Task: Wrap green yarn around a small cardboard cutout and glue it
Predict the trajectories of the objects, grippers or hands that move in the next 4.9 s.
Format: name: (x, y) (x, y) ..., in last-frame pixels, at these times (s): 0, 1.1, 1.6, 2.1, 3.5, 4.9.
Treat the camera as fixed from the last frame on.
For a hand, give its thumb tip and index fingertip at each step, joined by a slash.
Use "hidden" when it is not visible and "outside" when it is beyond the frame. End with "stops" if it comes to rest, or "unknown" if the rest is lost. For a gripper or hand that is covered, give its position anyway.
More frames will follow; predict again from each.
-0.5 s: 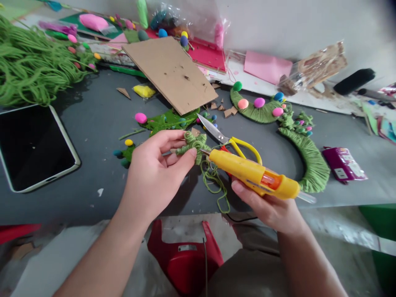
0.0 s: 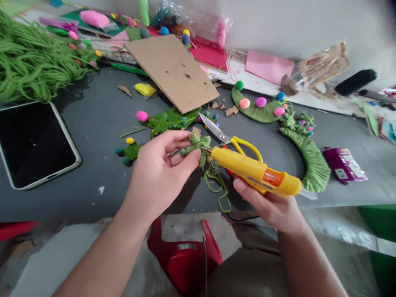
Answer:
yellow hot glue gun: (256, 173) (250, 174) (250, 176) (262, 173) (252, 175) (310, 149)
right hand: (236, 185)/(229, 178) (235, 188)/(232, 185) (230, 189)/(232, 190) (238, 186)/(233, 180) (234, 188)/(228, 184) (279, 157)/(277, 148)

